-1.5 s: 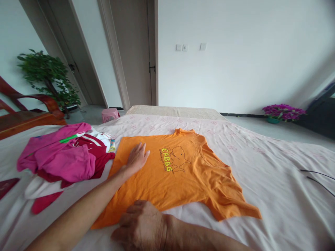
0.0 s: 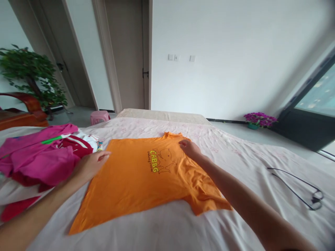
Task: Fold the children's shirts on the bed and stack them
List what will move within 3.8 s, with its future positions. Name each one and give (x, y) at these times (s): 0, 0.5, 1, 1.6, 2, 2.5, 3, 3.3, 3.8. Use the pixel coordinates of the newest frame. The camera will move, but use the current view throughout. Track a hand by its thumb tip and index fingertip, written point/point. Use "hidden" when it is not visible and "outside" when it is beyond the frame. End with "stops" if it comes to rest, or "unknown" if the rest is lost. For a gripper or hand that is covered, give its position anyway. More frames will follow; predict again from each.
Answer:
orange children's T-shirt: (150, 167) (151, 168) (156, 162) (156, 161) (156, 161) (156, 163) (154, 168) stops
left hand: (107, 156)/(110, 154) (115, 141)/(109, 141) (128, 134)/(124, 132) (114, 193)/(122, 184) (107, 198)/(119, 188) (100, 193)/(108, 190) (98, 204)/(105, 199) (144, 171)/(143, 161) (131, 159)/(127, 152)
right hand: (183, 146)/(180, 144) (185, 138)/(189, 140) (195, 137)/(195, 140) (209, 168)/(211, 166) (220, 176)/(220, 168) (226, 187)/(218, 180) (234, 196)/(227, 197) (180, 180)/(178, 167) (192, 161)/(191, 158)

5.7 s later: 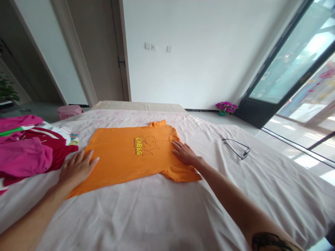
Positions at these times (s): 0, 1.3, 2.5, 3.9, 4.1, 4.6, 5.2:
left hand: (95, 160)/(91, 152) (166, 163)/(162, 159) (165, 162)/(168, 156) (170, 174)/(170, 161) (170, 174)/(171, 162) (146, 184)/(143, 165) (69, 195)/(75, 183)
right hand: (174, 151)/(173, 143) (192, 159)/(184, 152) (183, 153)/(179, 147) (181, 146)/(178, 144) stops

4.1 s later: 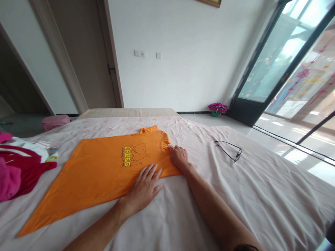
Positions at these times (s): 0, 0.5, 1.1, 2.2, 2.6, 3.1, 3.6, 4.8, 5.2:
orange children's T-shirt: (122, 162) (122, 162) (121, 163) (122, 156) stops
left hand: (160, 186)/(161, 170) (132, 200)/(130, 177) (36, 226)/(46, 209) (61, 165)/(61, 168) (70, 168)/(65, 167) (82, 182)/(84, 177) (72, 182)/(79, 178) (73, 183)/(79, 181) (72, 184)/(79, 183)
right hand: (172, 151)/(169, 148) (171, 150)/(170, 147) (172, 150)/(170, 148) (167, 138)/(167, 140) (164, 141)/(165, 139) (178, 152)/(180, 155) (186, 154)/(183, 154) (166, 170)/(165, 156) (165, 173)/(165, 158)

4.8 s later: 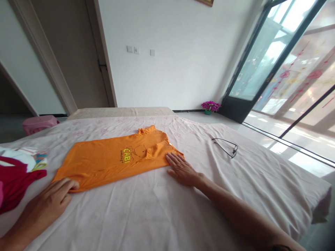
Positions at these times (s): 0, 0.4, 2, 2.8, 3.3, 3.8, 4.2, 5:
orange children's T-shirt: (121, 160) (122, 159) (124, 158) (124, 155) (123, 156) (123, 156) (127, 154) (122, 157)
right hand: (168, 170)/(166, 156) (169, 173)/(167, 158) (157, 145)/(156, 141) (155, 141)/(155, 137) (173, 145)/(178, 151) (173, 147)/(174, 148) (173, 147)/(175, 152) (175, 146)/(174, 146)

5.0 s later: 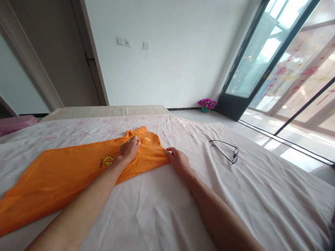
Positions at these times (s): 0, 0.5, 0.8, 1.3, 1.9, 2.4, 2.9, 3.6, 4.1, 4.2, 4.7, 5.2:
left hand: (139, 141)/(139, 140) (153, 175)/(159, 165) (153, 184)/(161, 166) (151, 187)/(158, 170) (135, 198)/(143, 177) (33, 194)/(44, 184) (7, 191)/(9, 189) (44, 198)/(49, 198) (43, 200)/(50, 190) (43, 201)/(51, 188) (51, 203)/(54, 186) (51, 204)/(55, 186)
right hand: (167, 152)/(166, 151) (169, 154)/(168, 150) (169, 150)/(167, 147) (169, 155)/(168, 147) (157, 162)/(155, 151) (157, 162)/(156, 151) (155, 162)/(154, 152) (156, 162)/(154, 152) (156, 162)/(154, 152) (156, 162)/(154, 152) (152, 164)/(144, 158) (105, 183)/(105, 166)

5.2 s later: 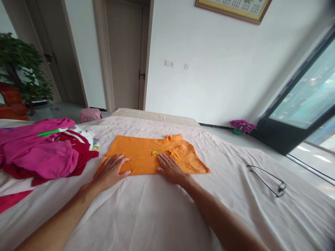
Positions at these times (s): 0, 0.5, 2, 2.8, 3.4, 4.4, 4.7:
left hand: (128, 171)/(128, 161) (128, 171)/(128, 160) (120, 167)/(117, 155) stops
right hand: (157, 170)/(157, 158) (152, 168)/(152, 156) (175, 158)/(177, 151) (187, 157)/(190, 151) (188, 149)/(189, 150) (174, 158)/(174, 151) (183, 156)/(185, 149)

